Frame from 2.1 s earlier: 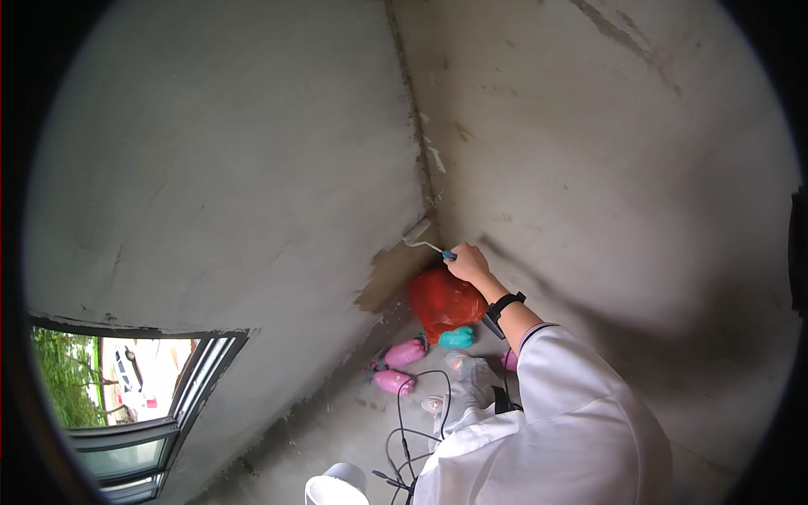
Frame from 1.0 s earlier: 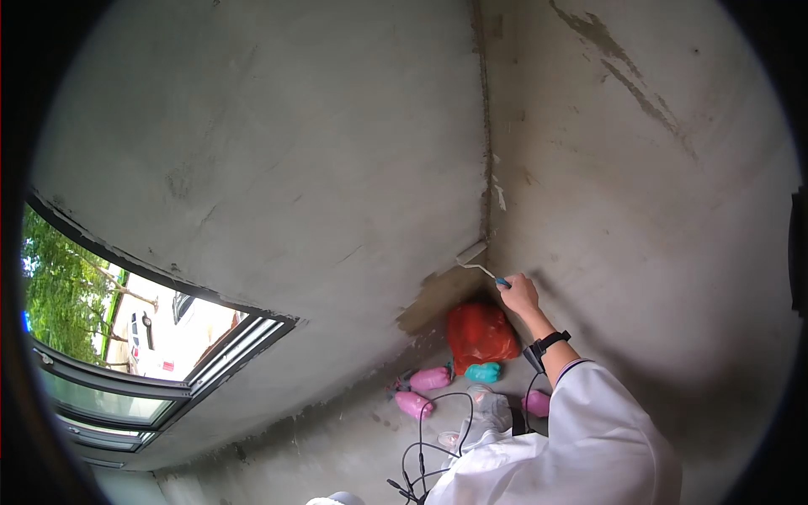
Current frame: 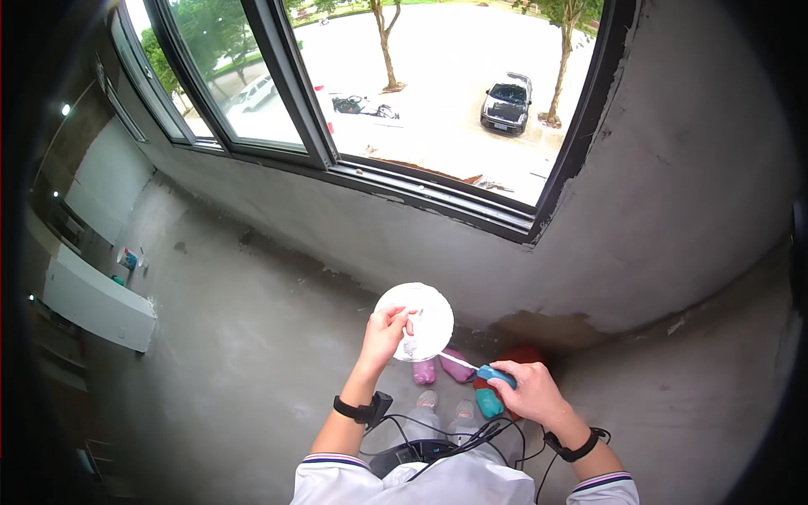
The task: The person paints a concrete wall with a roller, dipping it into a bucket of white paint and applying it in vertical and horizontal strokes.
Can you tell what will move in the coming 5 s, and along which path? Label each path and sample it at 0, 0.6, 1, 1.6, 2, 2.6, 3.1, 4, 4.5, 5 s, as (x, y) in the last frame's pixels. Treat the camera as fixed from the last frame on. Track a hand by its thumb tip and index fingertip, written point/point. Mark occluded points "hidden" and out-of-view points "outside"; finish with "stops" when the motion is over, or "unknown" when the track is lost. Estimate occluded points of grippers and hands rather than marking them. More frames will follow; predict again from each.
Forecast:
small paint roller with blue handle: (457, 361) (411, 342) (433, 346) (470, 319) (476, 337) (463, 329) (477, 348) (498, 344) (509, 341) (541, 340)
small white paint bucket: (414, 321) (395, 319) (396, 318) (436, 306) (438, 318) (438, 306) (460, 340) (490, 331) (520, 336) (543, 339)
left hand: (405, 312)/(414, 311) (411, 328)/(421, 320) (404, 313)/(415, 304) (434, 296)/(444, 291) (445, 308)/(457, 305) (462, 338)/(474, 333) (445, 327)/(450, 312) (479, 305)/(483, 284) (514, 338)/(520, 337) (537, 327)/(540, 326)
right hand: (496, 382)/(496, 368) (421, 365)/(434, 356) (448, 359)/(461, 356) (486, 334)/(490, 331) (491, 355)/(500, 347) (474, 350)/(473, 340) (487, 363)/(486, 366) (528, 325)/(522, 314) (511, 364)/(508, 364) (541, 381)/(546, 359)

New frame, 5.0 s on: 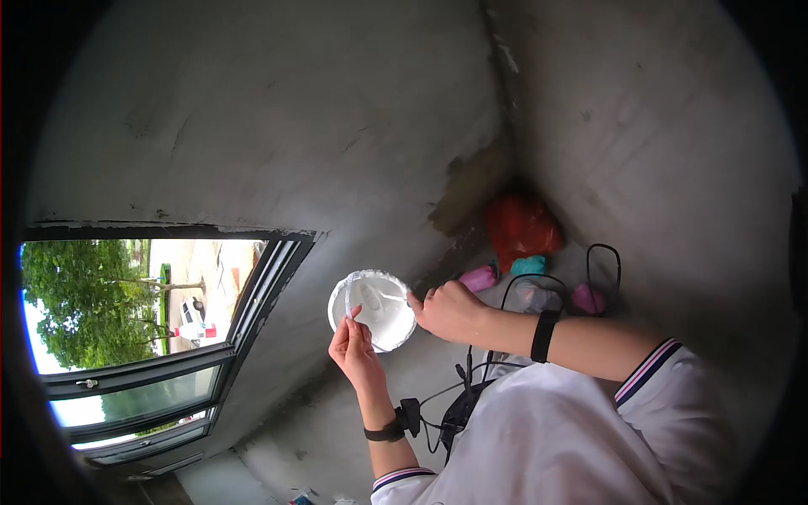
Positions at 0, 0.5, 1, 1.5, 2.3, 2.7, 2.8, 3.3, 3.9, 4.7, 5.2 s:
small paint roller with blue handle: (389, 297) (416, 293) (446, 301) (438, 299) (444, 307) (441, 305) (436, 308) (431, 313) (429, 326) (376, 322) (382, 330)
small white paint bucket: (372, 311) (397, 294) (420, 300) (409, 291) (417, 301) (396, 303) (395, 304) (403, 309) (371, 319) (364, 335) (354, 347)
left hand: (350, 320)/(357, 308) (397, 303)/(398, 290) (389, 308)/(394, 302) (388, 299)/(393, 291) (394, 309)/(399, 301) (379, 312)/(385, 303) (378, 313)/(384, 304) (413, 319)/(416, 308) (414, 336)/(414, 323) (354, 337)/(356, 330) (327, 353)/(337, 353)
right hand: (437, 314)/(418, 294) (446, 315)/(441, 296) (477, 323)/(475, 306) (478, 325)/(477, 314) (467, 317)/(472, 308) (466, 312)/(464, 330) (458, 319)/(461, 332) (454, 323)/(457, 314) (443, 336)/(453, 324) (403, 318)/(403, 312) (404, 356)/(403, 353)

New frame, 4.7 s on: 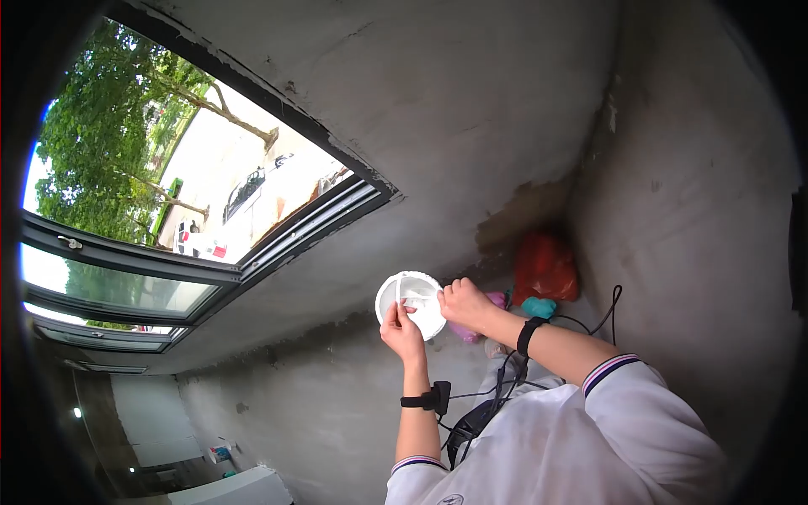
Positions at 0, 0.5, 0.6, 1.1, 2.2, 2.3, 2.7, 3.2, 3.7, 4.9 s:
small paint roller with blue handle: (424, 298) (427, 308) (428, 310) (431, 319) (483, 299) (505, 283) (548, 233) (540, 199) (535, 200) (517, 217)
small white paint bucket: (410, 306) (394, 314) (408, 314) (389, 312) (416, 300) (422, 298) (411, 331) (394, 375) (384, 406) (392, 445)
left hand: (400, 304)/(403, 298) (364, 311)/(374, 315) (372, 311)/(383, 314) (380, 310)/(383, 299) (379, 308)/(381, 298) (387, 306)/(390, 296) (378, 335)/(384, 327) (355, 396)/(361, 388) (353, 425)/(355, 416) (370, 462)/(369, 454)
right hand: (452, 303)/(455, 297) (444, 338)/(443, 335) (446, 332)/(444, 328) (447, 325)/(460, 325) (532, 325)/(537, 319) (557, 317)/(560, 314) (575, 266)/(574, 279) (555, 222)/(554, 235) (556, 226)/(554, 237) (540, 231)/(540, 238)

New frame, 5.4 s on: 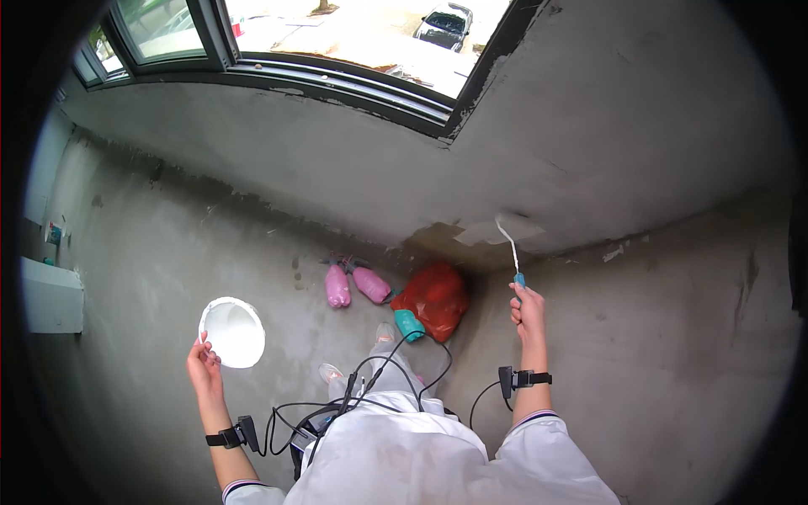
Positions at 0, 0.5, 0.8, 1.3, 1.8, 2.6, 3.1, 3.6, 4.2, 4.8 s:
small paint roller with blue handle: (513, 242) (448, 240) (455, 236) (526, 234) (479, 241) (491, 233) (459, 231) (426, 232) (426, 227) (391, 231)
small white paint bucket: (232, 332) (222, 366) (224, 377) (223, 308) (216, 336) (217, 361) (202, 379) (217, 411) (215, 373) (228, 382)
left hand: (201, 346)/(203, 333) (189, 379)/(190, 370) (192, 383)/(192, 374) (195, 314)/(199, 308) (185, 344)/(188, 338) (188, 372)/(191, 367) (178, 392)/(182, 386) (189, 428)/(189, 421) (193, 396)/(193, 390) (198, 396)/(201, 392)
right hand: (518, 284)/(511, 287) (456, 255)/(453, 261) (462, 256)/(458, 260) (527, 278)/(518, 278) (484, 267)/(479, 269) (495, 272)/(488, 271) (470, 263)/(463, 266) (436, 241)/(431, 246) (432, 248)/(430, 250) (399, 246)/(397, 248)

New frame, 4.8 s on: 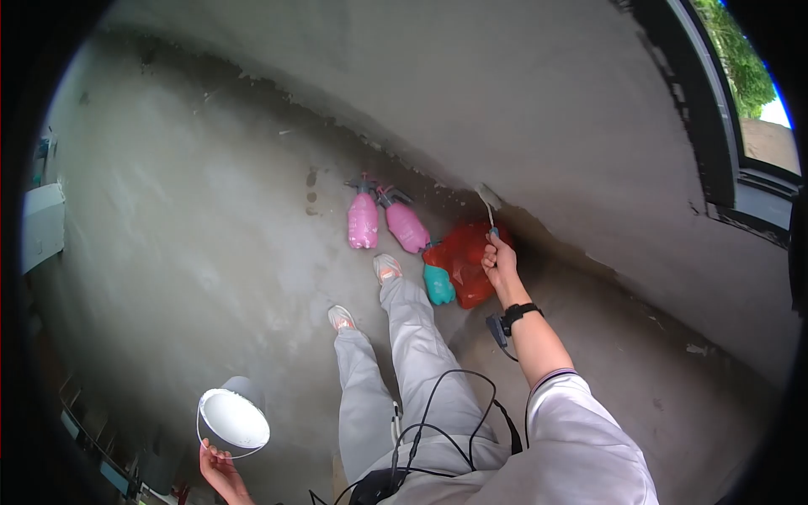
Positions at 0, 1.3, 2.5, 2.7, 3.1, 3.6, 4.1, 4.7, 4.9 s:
small paint roller with blue handle: (489, 208) (564, 247) (571, 260) (518, 236) (464, 210) (468, 220) (515, 253) (463, 223) (478, 229)
small white paint bucket: (234, 417) (219, 468) (262, 293) (301, 242) (349, 209) (344, 220) (344, 227) (347, 232) (345, 235)
left hand: (202, 449)/(203, 439) (186, 497)/(185, 484) (231, 303)/(236, 288) (279, 254)/(280, 240) (326, 203)/(330, 194) (326, 209)/(329, 200) (325, 212)/(327, 205) (329, 217)/(331, 209) (328, 219)/(331, 210)
right hand: (495, 235)/(490, 237) (563, 269)/(555, 273) (570, 296)/(560, 296) (520, 265)/(512, 265) (469, 231)/(463, 232) (472, 235)/(468, 235) (514, 279)/(510, 275) (457, 238)/(457, 240) (475, 252)/(474, 252)

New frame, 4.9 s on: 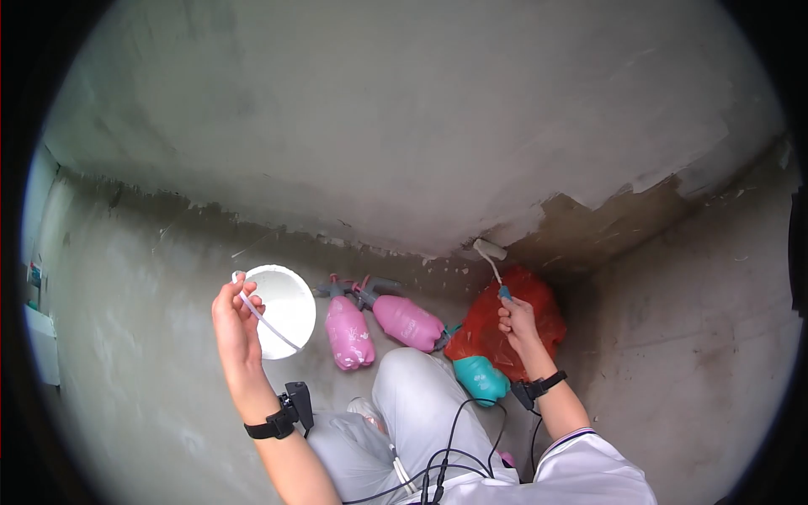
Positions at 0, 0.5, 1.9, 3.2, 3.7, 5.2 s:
small paint roller with blue handle: (491, 263) (466, 281) (483, 279) (500, 264) (472, 273) (538, 244)
small white paint bucket: (275, 312) (277, 295) (274, 305) (270, 315) stops
left hand: (236, 281)/(245, 274) (232, 281)/(242, 272) (231, 286)/(243, 274) (223, 291)/(235, 279) (221, 291)/(232, 277) (227, 288)/(238, 276)
right hand: (504, 298)/(502, 299) (473, 304)/(471, 313) (486, 310)/(482, 315) (513, 297)/(506, 296) (492, 284)/(488, 285) (591, 286)/(570, 282)

